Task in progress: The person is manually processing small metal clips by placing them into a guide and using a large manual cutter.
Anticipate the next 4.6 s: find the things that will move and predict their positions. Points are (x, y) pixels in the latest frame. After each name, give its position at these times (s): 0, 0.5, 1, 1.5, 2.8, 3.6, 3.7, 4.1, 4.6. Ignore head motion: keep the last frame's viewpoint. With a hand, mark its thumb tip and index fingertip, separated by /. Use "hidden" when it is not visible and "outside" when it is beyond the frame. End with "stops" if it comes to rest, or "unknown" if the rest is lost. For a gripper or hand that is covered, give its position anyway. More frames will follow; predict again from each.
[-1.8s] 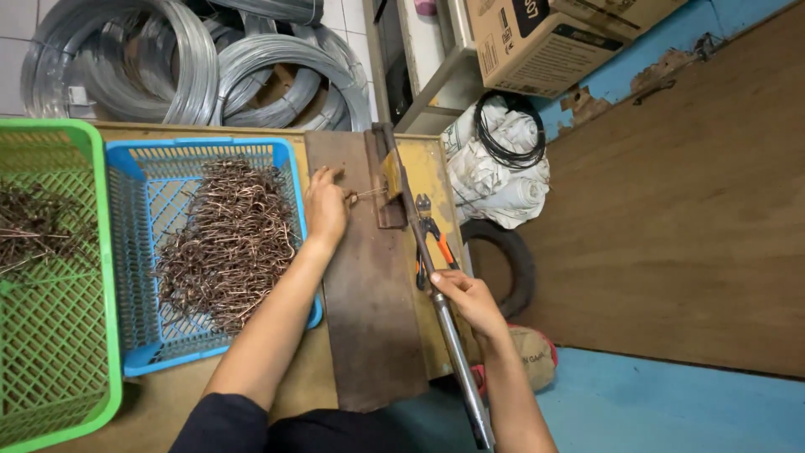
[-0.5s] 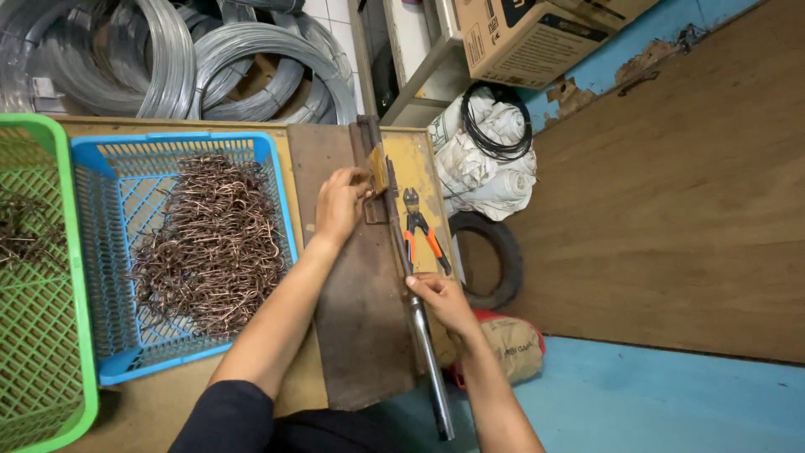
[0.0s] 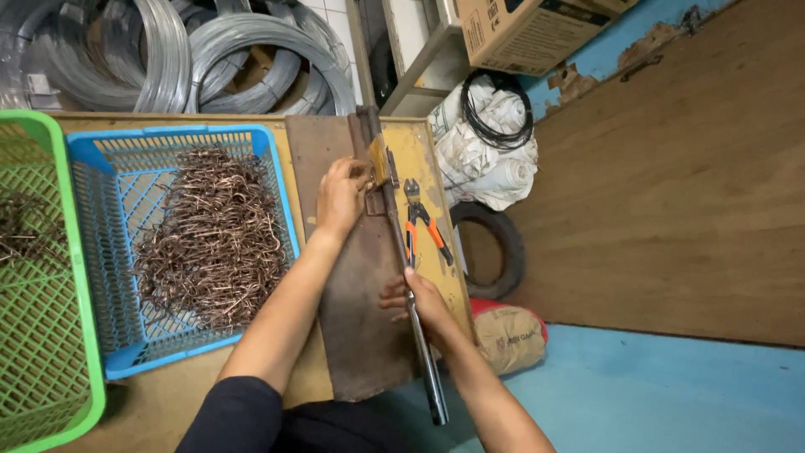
long steel cutter lever: (410, 293) (415, 291) (408, 290) (406, 286) (437, 274) (400, 291) stops
copper wire clip: (374, 184) (377, 182) (376, 181) (373, 181) (381, 218) (259, 302) (249, 297) (219, 226) (193, 227)
left hand: (369, 187)/(369, 182) (373, 184)/(373, 182) (372, 179)/(374, 179) (373, 184)/(371, 180) (373, 217)/(372, 210) (252, 302)/(251, 298) (234, 294)/(233, 290) (215, 226)/(204, 218) (175, 247)/(173, 236)
right hand: (409, 267)/(391, 283) (406, 243)/(387, 289) (397, 244)/(385, 290) (396, 249)/(389, 289) (443, 230)/(424, 259) (315, 302)/(322, 267) (274, 304)/(269, 273) (237, 228)/(234, 220) (226, 207)/(231, 196)

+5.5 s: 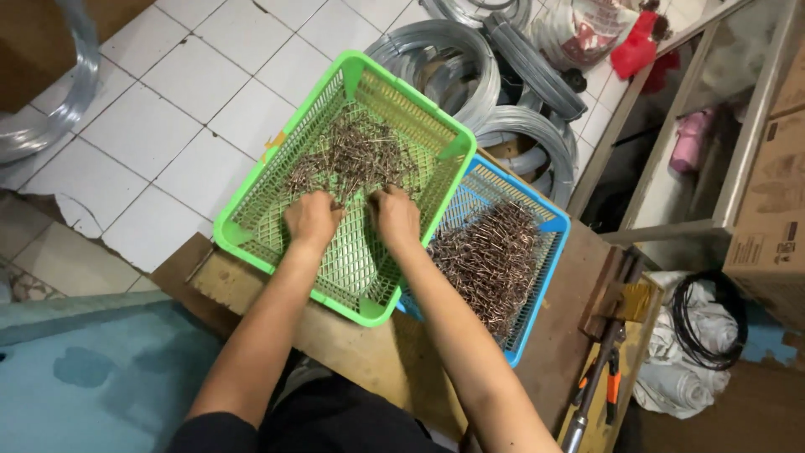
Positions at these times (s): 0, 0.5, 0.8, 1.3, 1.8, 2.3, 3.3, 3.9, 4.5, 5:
long steel cutter lever: (579, 418) (579, 418) (579, 418) (579, 418) (579, 418) (579, 418) (637, 432) (634, 434) (636, 436) (587, 420)
copper wire clip: (356, 198) (405, 182) (432, 192) (513, 250) (552, 278) (611, 296) (591, 289) (595, 299) (601, 307) (609, 310)
left hand: (344, 216)/(335, 217) (387, 202)/(384, 183) (418, 196)/(425, 189) (495, 247)/(500, 240) (545, 277)/(551, 277) (599, 291)/(599, 287) (579, 283)/(579, 281) (583, 288)/(588, 275) (596, 308)/(596, 306) (604, 310)/(605, 307)
right hand: (368, 207)/(371, 206) (424, 177)/(423, 183) (440, 193)/(440, 200) (532, 251)/(537, 244) (563, 279)/(552, 282) (609, 381)/(595, 390) (652, 398)/(629, 413) (649, 399)/(627, 414) (650, 395)/(629, 412) (603, 393)/(582, 398)

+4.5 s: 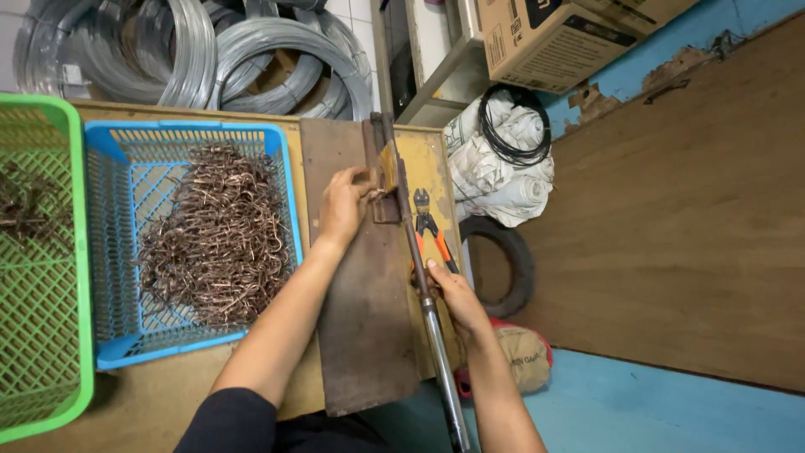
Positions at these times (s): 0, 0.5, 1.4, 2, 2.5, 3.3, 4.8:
long steel cutter lever: (428, 303) (413, 305) (415, 302) (411, 296) (412, 296) (416, 310) (403, 311)
copper wire clip: (380, 193) (384, 191) (396, 189) (393, 190) (390, 191) (389, 193) (243, 333)
left hand: (376, 196)/(376, 194) (380, 194)/(380, 191) (390, 185)/(382, 162) (384, 192)/(386, 190) (384, 187)/(383, 181) (381, 184)/(384, 191) (230, 338)/(234, 329)
right hand: (424, 256)/(418, 284) (414, 272)/(405, 287) (411, 247)/(400, 295) (399, 246)/(394, 284) (397, 245)/(393, 280) (402, 286)/(419, 288) (256, 346)/(243, 329)

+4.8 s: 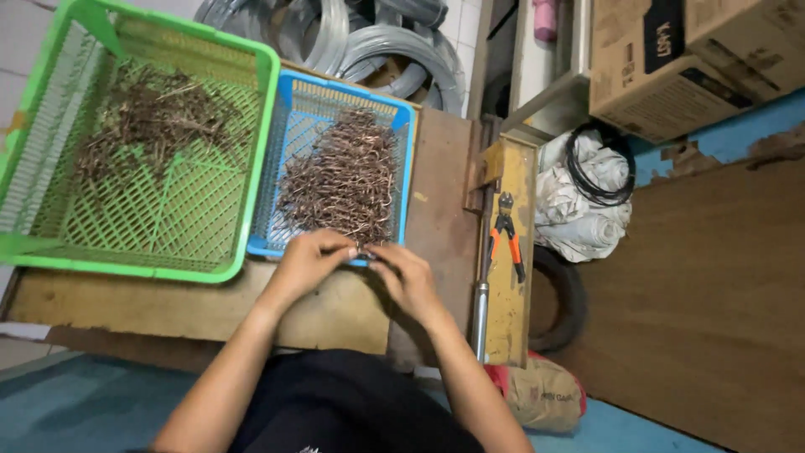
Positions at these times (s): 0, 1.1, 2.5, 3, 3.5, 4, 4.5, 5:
long steel cutter lever: (482, 288) (482, 288) (482, 288) (482, 288) (482, 288) (498, 286) (520, 276) (503, 281)
copper wire clip: (362, 253) (334, 192) hidden hidden hidden hidden hidden hidden
copper wire clip: hidden hidden (173, 140) (277, 138) (453, 174) (473, 177) (477, 185) (485, 181)
left hand: (353, 254)/(356, 248) (321, 196)/(317, 185) (153, 152)/(154, 143) (256, 144)/(260, 135) (435, 178)/(439, 174) (462, 177)/(465, 174) (464, 184)/(466, 179) (479, 183)/(480, 179)
right hand: (371, 265)/(368, 247) (347, 190)/(352, 187) (190, 129)/(199, 139) (294, 128)/(294, 146) (500, 243)/(506, 251) (508, 256)/(498, 275) (532, 249)/(514, 273) (502, 255)/(497, 275)

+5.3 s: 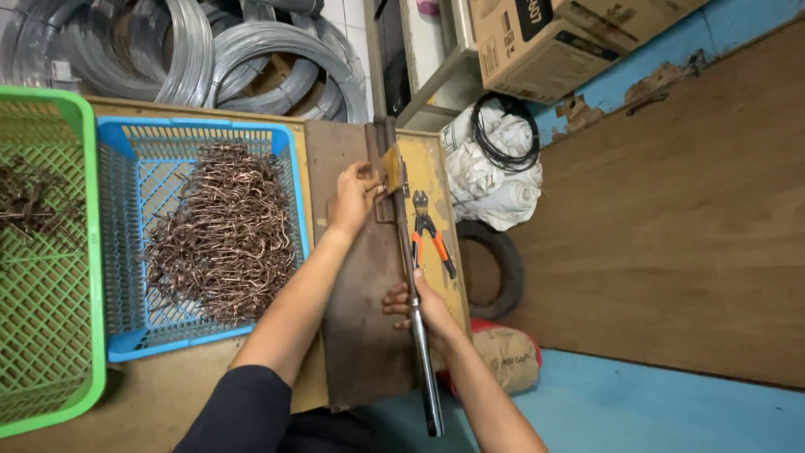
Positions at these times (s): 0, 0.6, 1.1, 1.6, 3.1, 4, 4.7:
long steel cutter lever: (414, 302) (417, 298) (410, 296) (406, 293) (424, 301) (391, 291) (391, 291)
copper wire clip: (384, 189) (391, 189) (389, 187) (385, 183) (381, 211) (235, 152) (183, 168)
left hand: (381, 188)/(380, 183) (382, 193)/(381, 188) (380, 184)/(383, 161) (385, 187)/(382, 174) (370, 211)/(371, 208) (222, 154)/(217, 149) (170, 174)/(172, 168)
right hand: (418, 269)/(390, 291) (416, 246)/(403, 292) (403, 249)/(388, 297) (392, 249)/(390, 288) (440, 248)/(411, 283) (252, 163)/(246, 150) (196, 150)/(188, 132)

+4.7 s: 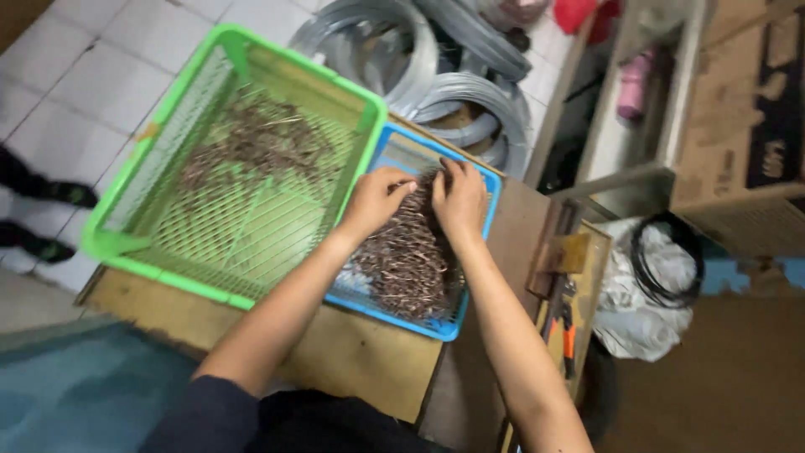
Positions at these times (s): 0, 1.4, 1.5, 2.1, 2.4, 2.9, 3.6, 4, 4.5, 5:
long steel cutter lever: (546, 337) (546, 337) (546, 337) (546, 337) (546, 337) (538, 384) (595, 400) (582, 396) (585, 392) (552, 390)
copper wire clip: hidden (250, 211) (246, 207) (373, 192) (483, 249) (541, 253) (539, 263) (547, 266) stops
left hand: (415, 185)/(418, 180) (255, 220)/(252, 213) (251, 218)/(246, 204) (353, 197)/(363, 188) (458, 247)/(463, 243) (537, 251)/(538, 250) (531, 260)/(531, 255) (537, 260)/(537, 260) (532, 263)/(535, 264) (543, 269)/(544, 271)
right hand: (441, 175)/(442, 160) (243, 201)/(258, 202) (238, 202)/(254, 204) (390, 185)/(385, 198) (509, 271)/(510, 270) (541, 358)/(530, 367) (596, 366)/(576, 373) (578, 370)/(569, 382) (581, 367)/(572, 380) (550, 362)/(541, 374)

